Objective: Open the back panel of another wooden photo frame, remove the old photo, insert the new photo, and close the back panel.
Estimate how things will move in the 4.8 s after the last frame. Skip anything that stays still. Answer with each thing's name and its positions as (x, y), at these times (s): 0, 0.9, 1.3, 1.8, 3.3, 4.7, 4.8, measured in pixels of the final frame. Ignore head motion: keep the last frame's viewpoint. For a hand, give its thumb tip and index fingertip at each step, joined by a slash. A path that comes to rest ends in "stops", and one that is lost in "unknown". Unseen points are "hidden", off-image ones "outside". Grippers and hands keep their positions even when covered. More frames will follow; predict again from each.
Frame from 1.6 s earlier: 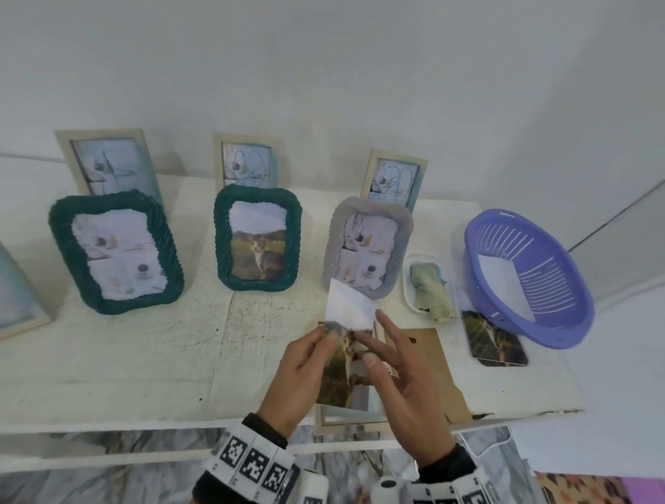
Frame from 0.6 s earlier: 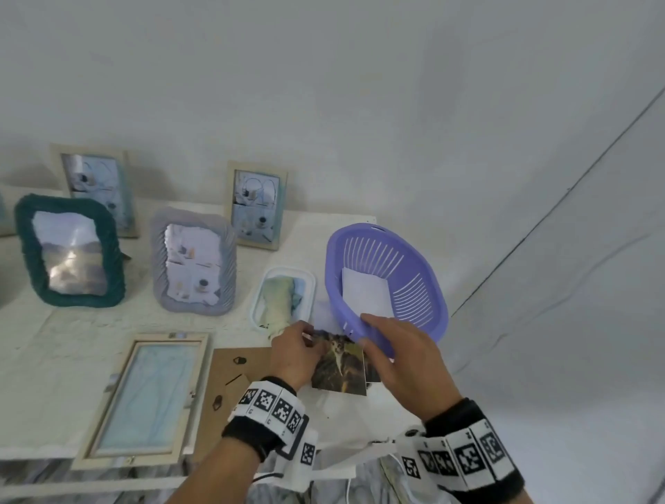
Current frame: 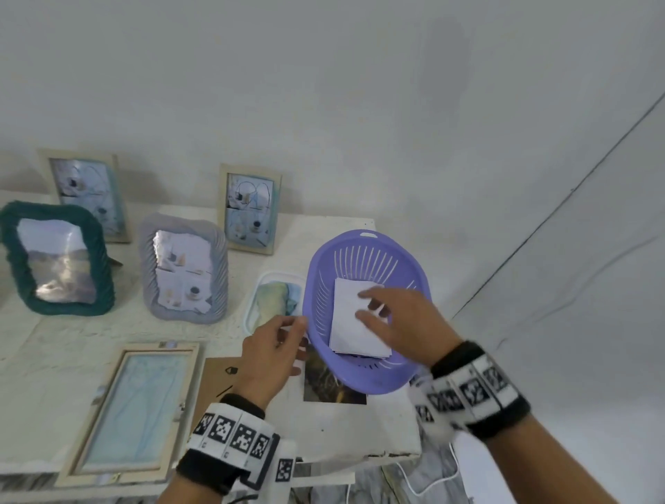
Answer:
cat photo with white back: (359, 317) (359, 309) (365, 269) (219, 326) (133, 411) hidden hidden
brown backing board with stand: (216, 387) (216, 387) (216, 387) (216, 387) (236, 407) (146, 403) (151, 403)
left hand: (302, 319)/(303, 323) (315, 323)/(305, 304) (297, 304)/(292, 285) (170, 349)/(175, 336) (80, 413)/(104, 383) stops
right hand: (358, 312)/(357, 296) (359, 273)/(352, 260) (378, 227)/(361, 220) (244, 327)/(244, 312) (218, 419)/(249, 398) (171, 401)/(174, 380) (185, 406)/(174, 392)

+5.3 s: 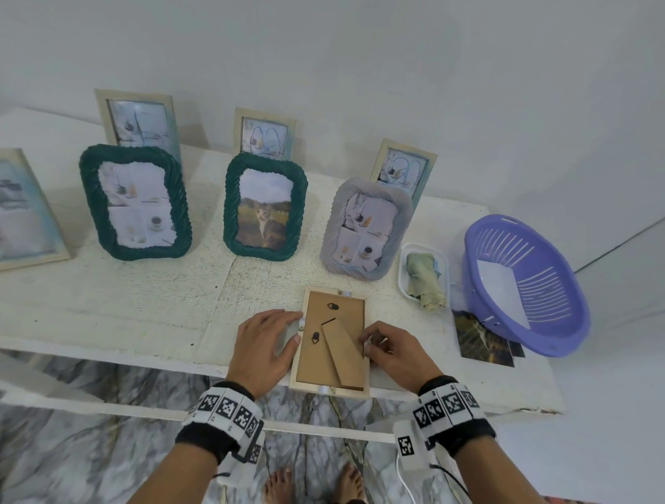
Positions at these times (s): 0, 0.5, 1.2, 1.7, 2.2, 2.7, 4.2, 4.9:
left hand: (298, 335)/(303, 313) (298, 335)/(303, 315) (296, 337)/(304, 319) (297, 338)/(314, 330) (299, 335)/(304, 315) (299, 336)/(305, 314) (301, 336)/(305, 314) (287, 309)/(302, 294)
right hand: (366, 348)/(360, 344) (360, 343)/(362, 339) (363, 340)/(363, 338) (362, 339)/(361, 337) (357, 311)/(353, 284) (365, 319)/(348, 293) (336, 373)/(339, 324) (332, 342)/(348, 311)

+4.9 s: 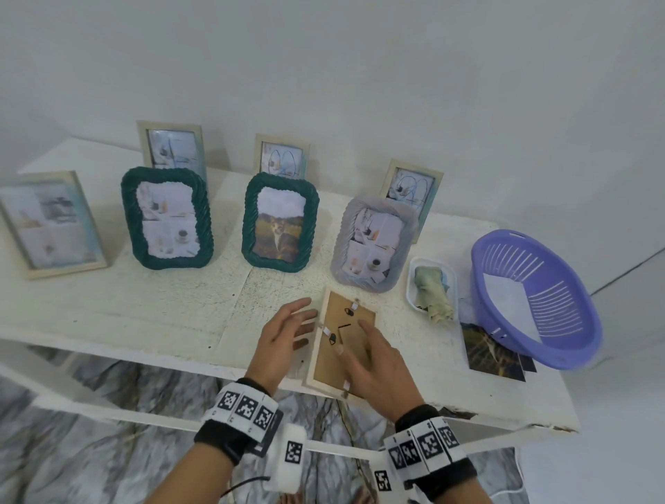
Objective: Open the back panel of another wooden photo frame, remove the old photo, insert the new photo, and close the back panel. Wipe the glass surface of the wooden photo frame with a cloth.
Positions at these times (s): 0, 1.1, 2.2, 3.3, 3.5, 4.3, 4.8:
cat photo with white back: hidden (350, 347) (340, 344) (338, 360) (335, 343) stops
pale green cloth: (433, 293) (433, 293) (375, 316) (354, 321) (332, 340) (359, 345) (351, 347)
left hand: (298, 315)/(312, 301) (313, 312)/(319, 292) (312, 308)/(312, 278) (320, 317)/(317, 281) (314, 311)/(311, 277) (320, 314)/(315, 278) (314, 315)/(308, 277)
right hand: (339, 346)/(356, 319) (407, 318)/(402, 309) (375, 334)/(371, 300) (358, 322)/(354, 318) (332, 349)/(325, 344) (360, 323)/(357, 315) (353, 331)/(349, 320)

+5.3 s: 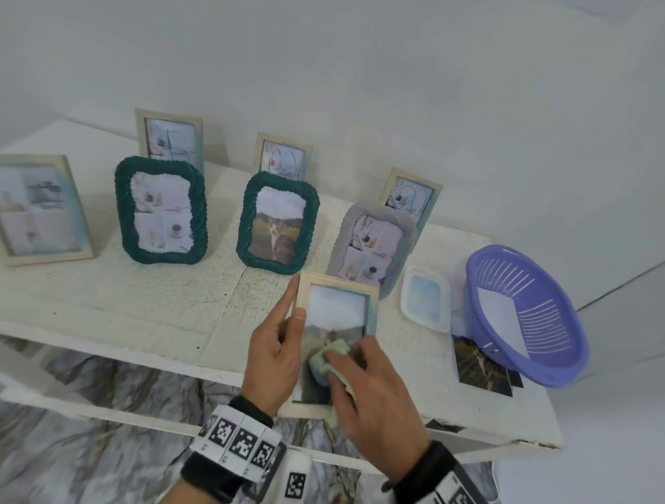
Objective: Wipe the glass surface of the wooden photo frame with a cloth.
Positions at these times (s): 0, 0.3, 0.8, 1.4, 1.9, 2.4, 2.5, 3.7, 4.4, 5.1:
cat photo with white back: (330, 338) (331, 321) (325, 329) (325, 326) (336, 331) (341, 331) (341, 331) (338, 327) (329, 324) (351, 307)
light wooden photo frame: (330, 346) (334, 341) (325, 333) (327, 331) (344, 333) (347, 333) (349, 334) (337, 334) (329, 324) (351, 307)
pale green cloth: (328, 362) (329, 335) (322, 363) (329, 351) (352, 328) (358, 331) (360, 325) (323, 362) (464, 292) (426, 281)
left hand: (299, 309)/(293, 274) (300, 302)/(295, 268) (291, 294)/(287, 262) (291, 289)/(289, 258) (309, 298)/(302, 262) (313, 299)/(305, 260) (318, 299)/(308, 259) (298, 295)/(295, 262) (289, 289)/(288, 259) (312, 272)/(314, 249)
right hand: (331, 376)/(323, 365) (334, 349)/(325, 338) (330, 375)/(321, 376) (335, 366)/(330, 365) (362, 303)/(364, 308) (370, 307)/(370, 308) (373, 298)/(374, 302) (341, 381)/(325, 377) (474, 281)/(475, 269) (414, 285)/(419, 277)

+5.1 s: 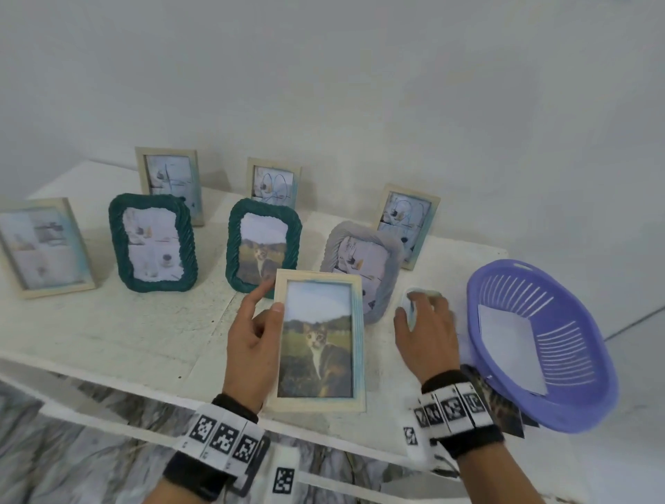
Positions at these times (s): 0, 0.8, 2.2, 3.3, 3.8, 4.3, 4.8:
cat photo with white back: (317, 340) hidden (279, 318) (1, 144) (37, 181) (51, 184) (51, 184)
light wooden photo frame: (317, 340) (351, 334) (289, 318) (29, 154) (58, 190) stops
pale green cloth: (419, 303) (423, 319) stops
left hand: (276, 303)/(277, 279) (369, 327)/(374, 319) (207, 242)/(271, 260) outside/(23, 130) (17, 148)/(47, 170) (13, 111)/(22, 112) (138, 151)/(147, 150)
right hand: (401, 310)/(408, 300) (358, 357)/(362, 327) (334, 283)/(297, 290) (0, 79)/(47, 108) (27, 128)/(75, 154) (73, 97)/(106, 120) (174, 143)/(188, 152)

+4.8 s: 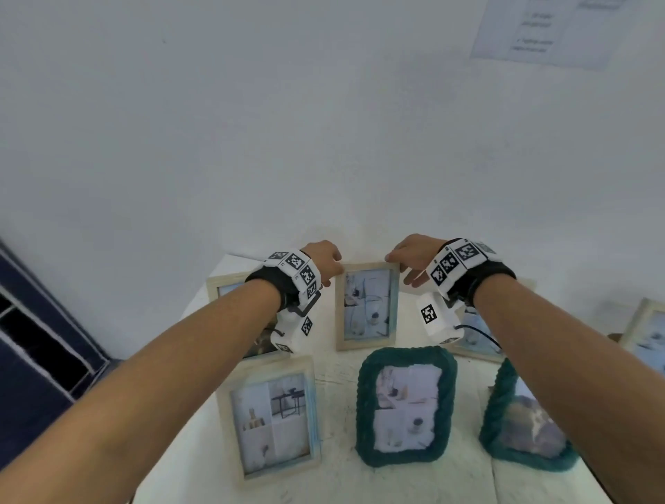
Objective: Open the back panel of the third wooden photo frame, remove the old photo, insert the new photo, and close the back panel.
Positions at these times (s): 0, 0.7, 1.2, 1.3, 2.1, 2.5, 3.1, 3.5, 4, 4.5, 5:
wooden frame with scribbled glass: (367, 306) (443, 257) (634, 480) outside outside outside outside outside outside outside outside
left hand: (341, 267)/(337, 260) (414, 193)/(419, 201) (628, 385)/(622, 383) outside/(654, 421) outside outside outside outside outside outside outside
right hand: (388, 259)/(394, 265) (507, 207)/(474, 227) outside outside outside outside outside outside outside outside outside

